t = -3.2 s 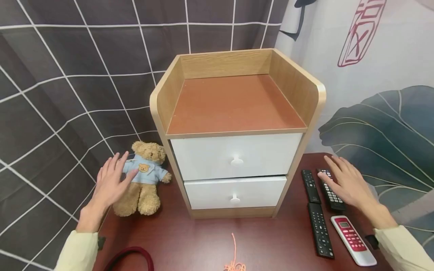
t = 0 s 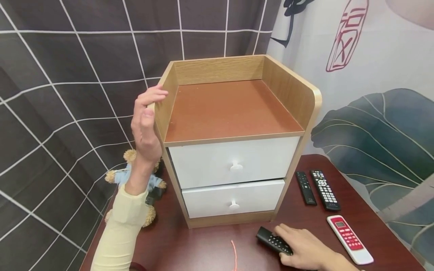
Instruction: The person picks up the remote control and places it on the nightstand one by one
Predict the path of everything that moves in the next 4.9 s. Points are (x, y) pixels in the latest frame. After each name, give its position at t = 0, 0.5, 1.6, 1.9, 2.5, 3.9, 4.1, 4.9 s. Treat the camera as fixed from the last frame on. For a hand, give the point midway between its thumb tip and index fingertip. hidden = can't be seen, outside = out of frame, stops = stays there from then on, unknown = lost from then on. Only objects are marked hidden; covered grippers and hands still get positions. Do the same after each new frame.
black remote with small grey buttons: (285, 248) (249, 235) (206, 125) (192, 123) (187, 118) (186, 115) stops
right hand: (281, 250) (245, 238) (198, 120) (189, 115) (182, 112) (237, 203) (257, 204) (323, 206)

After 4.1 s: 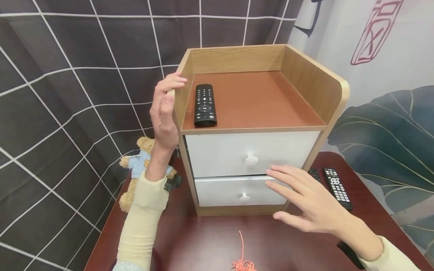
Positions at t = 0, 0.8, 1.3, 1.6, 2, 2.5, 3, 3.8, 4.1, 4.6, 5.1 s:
white and red remote: (357, 231) (357, 231) (357, 231) (358, 237) (359, 237) (339, 232) (303, 234) (262, 233) (251, 222) (243, 164) (232, 112)
right hand: (274, 199) (339, 205) (360, 214) (357, 231) (357, 236) (336, 231) (298, 236) (256, 237) (245, 227) (234, 172) (225, 101)

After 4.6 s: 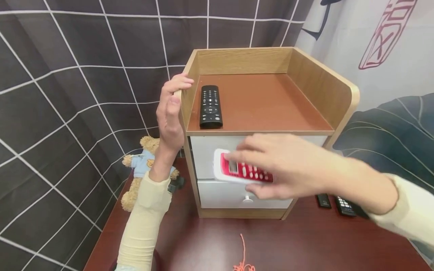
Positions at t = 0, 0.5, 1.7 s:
white and red remote: (252, 169) (241, 114) (240, 109)
right hand: (240, 175) (232, 102) (244, 96)

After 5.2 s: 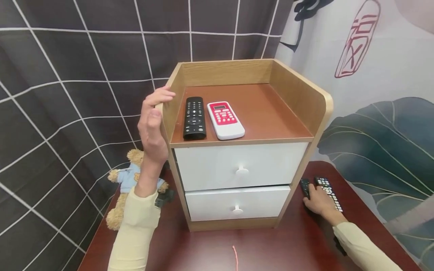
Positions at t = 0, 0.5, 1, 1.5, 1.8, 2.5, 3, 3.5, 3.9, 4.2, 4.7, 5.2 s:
slim black remote: (307, 193) (308, 201) (300, 249) (258, 253) (239, 234) (242, 107) (249, 112) (251, 115) stops
right hand: (313, 194) (311, 205) (305, 255) (264, 261) (247, 240) (253, 118) (252, 111) (252, 102) (231, 147) (221, 213) outside outside

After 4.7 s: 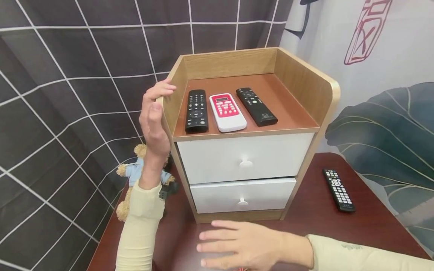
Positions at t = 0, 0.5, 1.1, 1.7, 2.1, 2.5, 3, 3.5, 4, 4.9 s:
black remote with white buttons: (338, 190) (338, 190) (338, 190) (338, 190) (336, 188) (337, 188) (332, 193) (324, 222) (297, 242) (247, 241)
right hand: outside outside (272, 263) (308, 211) (328, 189) (338, 188) (336, 194) (326, 226) (298, 246) (251, 246)

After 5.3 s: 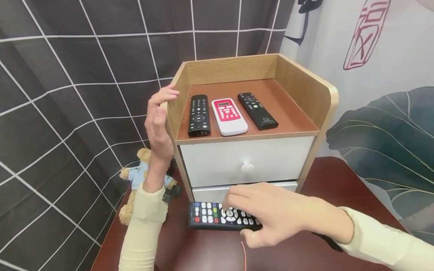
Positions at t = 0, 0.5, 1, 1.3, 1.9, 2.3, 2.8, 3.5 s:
black remote with white buttons: (237, 217) (252, 122) (277, 97) (281, 98) (280, 107) (280, 106) (279, 105) (285, 107)
right hand: (238, 225) (254, 126) (275, 92) (279, 92) (274, 96) (273, 90) (262, 102) (240, 181)

